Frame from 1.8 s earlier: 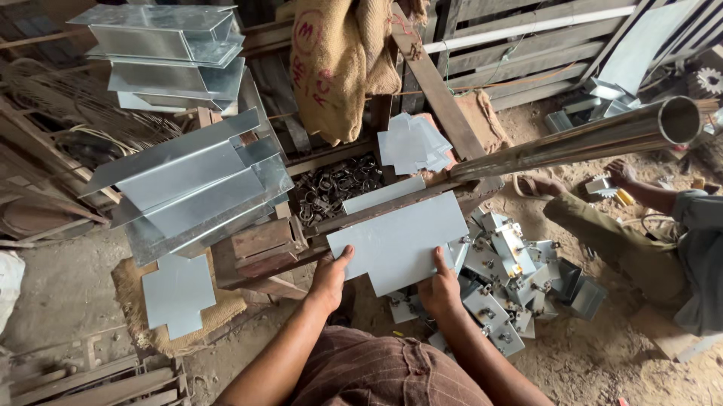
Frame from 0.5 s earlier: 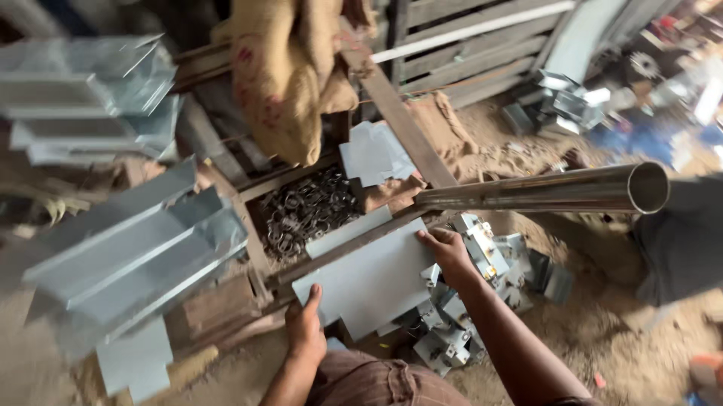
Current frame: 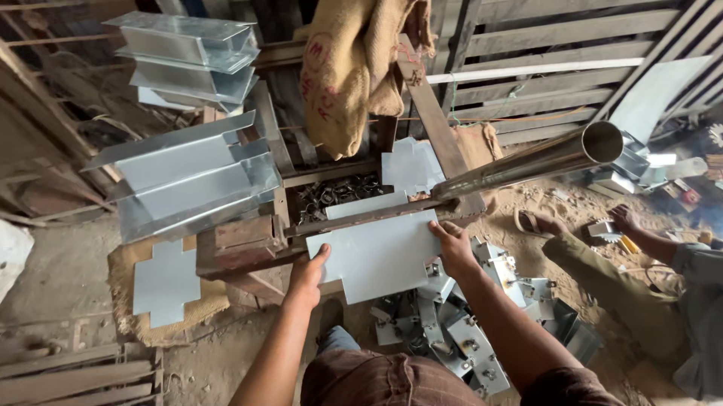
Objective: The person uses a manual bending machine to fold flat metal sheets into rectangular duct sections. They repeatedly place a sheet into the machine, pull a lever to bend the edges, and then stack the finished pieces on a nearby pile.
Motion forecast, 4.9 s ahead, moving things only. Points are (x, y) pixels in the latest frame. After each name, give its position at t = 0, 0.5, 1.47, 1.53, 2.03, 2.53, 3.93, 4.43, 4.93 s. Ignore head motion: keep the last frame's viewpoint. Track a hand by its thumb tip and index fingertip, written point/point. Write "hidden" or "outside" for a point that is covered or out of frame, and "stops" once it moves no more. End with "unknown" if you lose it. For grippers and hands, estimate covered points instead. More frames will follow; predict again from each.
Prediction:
steel pipe lever: (526, 166) (526, 166) (526, 166) (526, 166) (526, 166) (526, 166) (498, 298) (471, 292) (501, 286)
left hand: (327, 247)/(325, 244) (328, 249)/(327, 249) (327, 246)/(326, 246) (326, 247)/(325, 247) (326, 250)/(325, 248) (301, 275)/(314, 284) (514, 284)/(518, 272) (405, 288)/(404, 247) (387, 256)/(403, 235)
right hand: (432, 224)/(426, 229) (431, 225)/(426, 230) (429, 222)/(424, 225) (428, 221)/(423, 226) (428, 224)/(424, 229) (535, 179)/(524, 176) (504, 371)/(507, 342) (479, 355)/(496, 320) (570, 326)/(529, 306)

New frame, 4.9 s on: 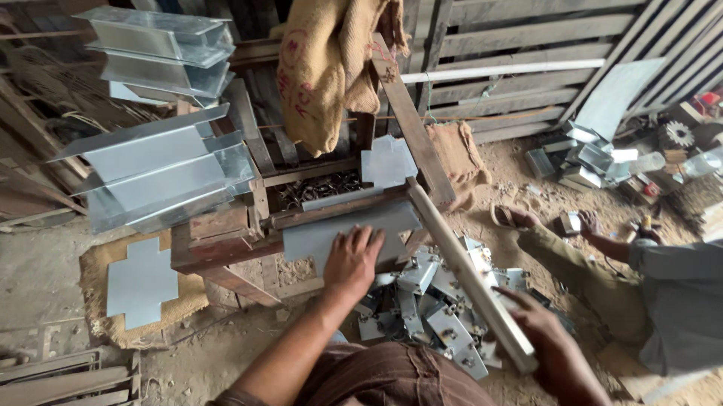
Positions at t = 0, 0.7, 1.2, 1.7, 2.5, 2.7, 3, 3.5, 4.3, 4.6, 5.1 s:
notched galvanized metal sheet: (350, 230) (371, 196) (387, 178) (387, 178) (387, 178) (387, 178) (387, 178) (358, 158) (360, 182) (366, 180) (361, 192)
steel pipe lever: (469, 274) (429, 94) stops
left hand: (364, 249)/(379, 229) (369, 180)/(361, 161) (442, 250)/(444, 220) (482, 202)/(435, 150) (462, 260)/(458, 220) (403, 199)/(358, 154) (414, 234)/(421, 194) (366, 175)/(358, 137) (363, 196)/(365, 173) (367, 194)/(366, 164) (366, 188)/(350, 170)
right hand: (529, 307)/(495, 293) (619, 348)/(621, 283) (531, 288)/(592, 259) (647, 255)/outside (576, 254)/(664, 251) (611, 256)/(708, 257) (521, 258)/(562, 241) (412, 220)/(440, 181) (398, 210)/(409, 215) (403, 203)/(406, 208) (398, 199)/(399, 207)

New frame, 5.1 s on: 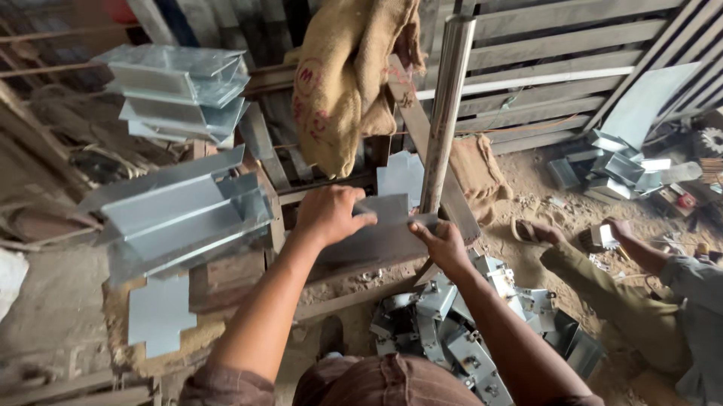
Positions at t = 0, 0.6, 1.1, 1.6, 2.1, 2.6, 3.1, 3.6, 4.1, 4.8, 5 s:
notched galvanized metal sheet: (373, 231) (401, 301) (379, 258) (361, 264) (361, 269) (381, 293) (379, 305) (377, 297) (374, 294) (381, 295) (380, 283)
left hand: (378, 221)/(360, 202) (392, 298)/(356, 278) (324, 297)/(315, 296) (368, 296)/(373, 289) (362, 303)/(369, 300) (340, 317)/(349, 307) (306, 304)/(347, 306) (335, 308)/(342, 302) (336, 304)/(341, 300) (338, 294)/(344, 290) (338, 292)/(344, 290)
right hand: (411, 226)/(413, 233) (435, 315)/(437, 322) (416, 301)/(402, 285) (380, 329)/(379, 302) (464, 354)/(461, 342) (490, 306)/(443, 290) (449, 277)/(431, 274) (448, 263)/(429, 263) (451, 265)/(434, 262) (449, 264)/(435, 257) (453, 261)/(441, 262)

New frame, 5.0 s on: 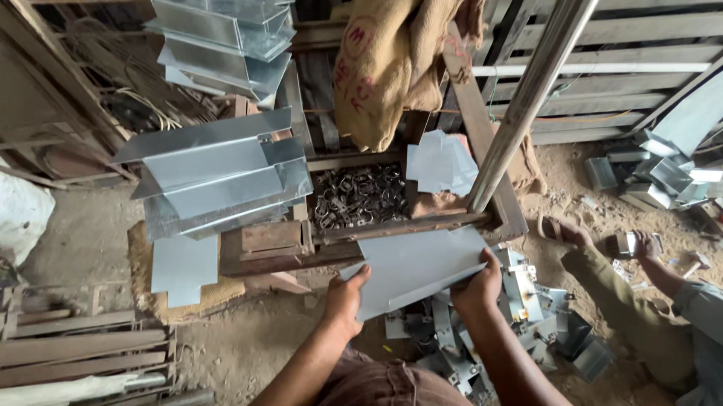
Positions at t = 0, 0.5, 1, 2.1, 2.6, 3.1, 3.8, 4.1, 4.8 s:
notched galvanized metal sheet: (416, 267) (417, 264) (420, 266) (399, 245) (400, 251) (395, 252) (397, 255) stops
left hand: (367, 270)/(373, 268) (364, 266)/(368, 267) (360, 261)/(369, 258) (347, 253)/(359, 264) (348, 259)/(358, 270) (339, 258)/(345, 266) (344, 257)/(344, 252) stops
right hand: (489, 252)/(475, 252) (494, 248)/(472, 244) (481, 332)/(509, 295) (426, 279)/(455, 262) (503, 258)/(494, 255) (460, 251)/(456, 249) (462, 239)/(458, 241) stops

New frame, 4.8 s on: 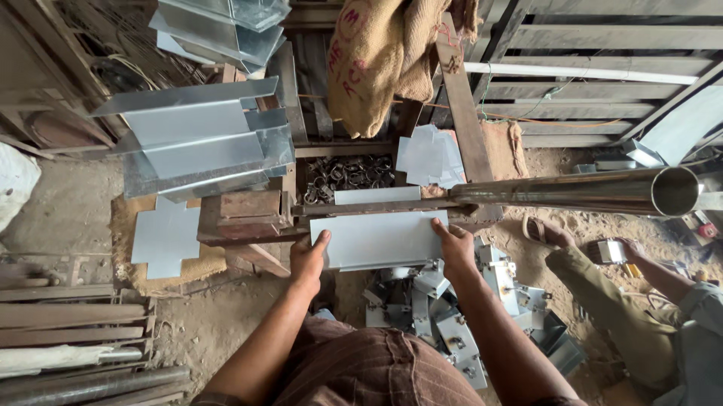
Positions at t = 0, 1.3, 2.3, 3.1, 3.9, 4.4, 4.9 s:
notched galvanized metal sheet: (380, 236) (380, 235) (380, 235) (380, 224) (385, 229) (387, 230) (385, 221)
steel pipe lever: (574, 193) (591, 194) (557, 345) (498, 272) (483, 274) (481, 288) (517, 287)
left hand: (328, 234)/(329, 232) (323, 261)/(311, 258) (581, 385)/(594, 340) (421, 257)/(409, 247) (417, 257)/(410, 247) (417, 253)/(408, 243) (427, 242)/(419, 219)
right hand: (435, 221)/(433, 227) (715, 164)/(633, 132) (601, 382)/(554, 378) (511, 331)/(535, 284) (472, 299)/(500, 267) (461, 316)/(485, 282) (547, 328)/(543, 291)

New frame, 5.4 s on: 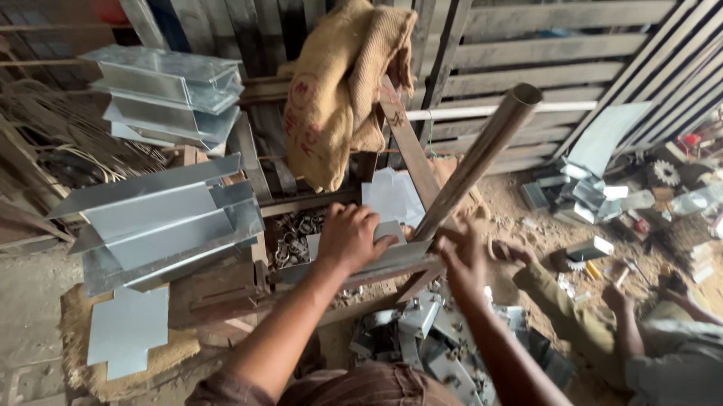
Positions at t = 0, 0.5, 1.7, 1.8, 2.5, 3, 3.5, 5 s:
notched galvanized metal sheet: (359, 250) (369, 245) (382, 299) (383, 301) (385, 289) (380, 247) (365, 233) (363, 292)
steel pipe lever: (477, 161) (477, 161) (477, 161) (477, 161) (477, 161) (477, 161) (477, 161) (471, 351)
left hand: (398, 243)/(373, 222) (388, 245)/(368, 210) (334, 343)/(320, 312) (341, 339)/(326, 302) (374, 307)/(371, 284) (371, 270)/(360, 244) (352, 235)/(347, 224) (386, 300)/(378, 302)
right hand: (443, 239)/(464, 212) (409, 249)/(426, 228) (391, 337)/(369, 317) (393, 340)/(372, 321) (418, 305)/(435, 278) (398, 269)/(449, 241) (318, 260)/(329, 234) (507, 400)/(476, 376)

